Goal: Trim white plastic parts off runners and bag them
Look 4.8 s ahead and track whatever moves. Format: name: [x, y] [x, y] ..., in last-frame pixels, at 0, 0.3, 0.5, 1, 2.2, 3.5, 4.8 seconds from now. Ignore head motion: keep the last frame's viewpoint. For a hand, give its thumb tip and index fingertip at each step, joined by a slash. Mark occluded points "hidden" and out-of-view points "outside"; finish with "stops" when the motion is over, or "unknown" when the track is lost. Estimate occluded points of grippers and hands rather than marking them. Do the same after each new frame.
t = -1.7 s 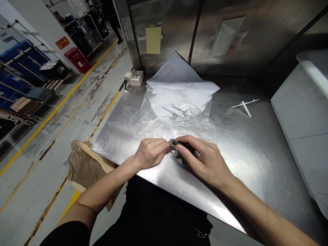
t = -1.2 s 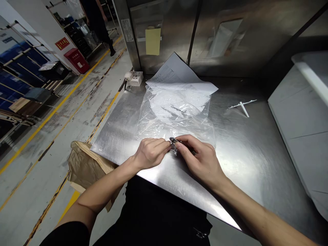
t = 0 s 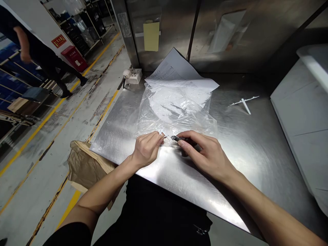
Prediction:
left hand: [161, 138]/[163, 144] [161, 138]/[163, 145] [162, 139]/[164, 145] [161, 137]/[161, 144] [163, 138]/[165, 138] [167, 141]/[167, 138] [164, 140]/[165, 141]
right hand: [179, 140]/[176, 140] [179, 141]/[175, 140] [180, 139]/[176, 140] [178, 143]/[175, 143] [175, 140]/[173, 143] [182, 136]/[181, 136] [180, 140]/[177, 138]

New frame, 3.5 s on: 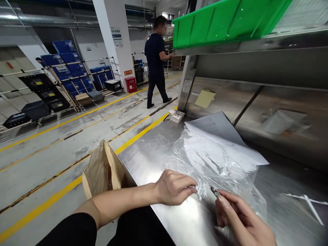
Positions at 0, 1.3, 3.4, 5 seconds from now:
small metal clippers: [216, 193] [215, 196] [204, 181] [214, 197]
right hand: [219, 195]/[215, 194] [217, 198]/[211, 193] [195, 186]/[200, 178] [211, 200]/[206, 192]

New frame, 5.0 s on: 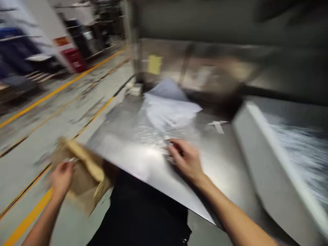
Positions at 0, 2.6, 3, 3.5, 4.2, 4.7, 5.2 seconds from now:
small metal clippers: [170, 143] hidden [167, 133] [167, 139] [185, 135] [194, 114] [179, 135]
white plastic runner with parts: hidden [225, 165] hidden hidden [155, 128] [159, 105] [167, 137]
clear plastic bag of white parts: [167, 122] [167, 122] [167, 122] [167, 122] [173, 119] [176, 106] [167, 122]

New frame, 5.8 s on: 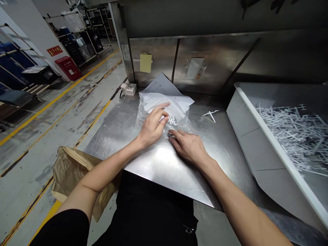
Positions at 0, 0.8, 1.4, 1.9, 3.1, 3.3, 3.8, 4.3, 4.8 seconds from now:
small metal clippers: [171, 135] [178, 133] [177, 135] [175, 135] [178, 132] [177, 134] stops
white plastic runner with parts: [171, 120] [173, 140] stops
left hand: [166, 118]/[168, 120] [169, 139]/[171, 141] [169, 139]/[171, 141] [168, 139]/[170, 141] [170, 139]/[169, 142] [170, 140]/[169, 142] [170, 140]/[170, 143] [170, 141]/[169, 144] [170, 140]/[170, 142]
right hand: [171, 137]/[170, 132] [176, 132]/[175, 135] [175, 135]/[172, 134] [174, 136]/[172, 135] [177, 131]/[176, 138] [175, 133]/[176, 139] [175, 135]/[174, 138] [175, 135]/[174, 140] [175, 133]/[178, 142]

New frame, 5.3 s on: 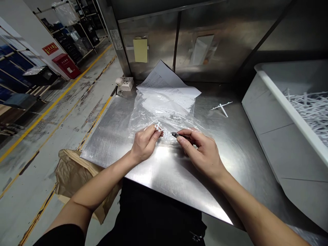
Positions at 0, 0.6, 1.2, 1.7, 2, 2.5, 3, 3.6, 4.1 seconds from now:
white plastic runner with parts: [160, 128] [164, 132] [164, 133] [167, 137] [173, 141] [174, 142] stops
left hand: [160, 131]/[161, 137] [164, 133]/[164, 140] [164, 132]/[163, 141] [163, 135]/[163, 140] [167, 141]/[170, 142] [168, 142]/[170, 143] stops
right hand: [178, 137]/[175, 135] [176, 138]/[173, 137] [175, 138]/[173, 137] [178, 135]/[180, 145] [181, 133]/[180, 137] [179, 134]/[177, 137] [179, 134]/[179, 141] [177, 136]/[176, 140] [177, 135]/[178, 144]

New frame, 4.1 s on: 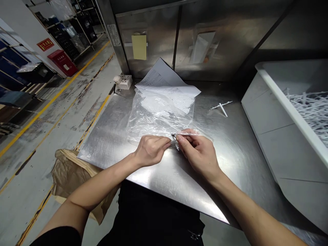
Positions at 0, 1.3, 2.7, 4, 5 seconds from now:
white plastic runner with parts: [175, 143] [166, 136] [165, 136] [170, 137] [165, 136]
left hand: [168, 143]/[169, 145] [161, 135]/[163, 140] [160, 133]/[159, 143] [165, 138]/[169, 137] [160, 131]/[161, 140]
right hand: [176, 135]/[178, 144] [177, 136]/[174, 136] [175, 138]/[172, 138] [182, 133]/[179, 134] [176, 140]/[174, 139]

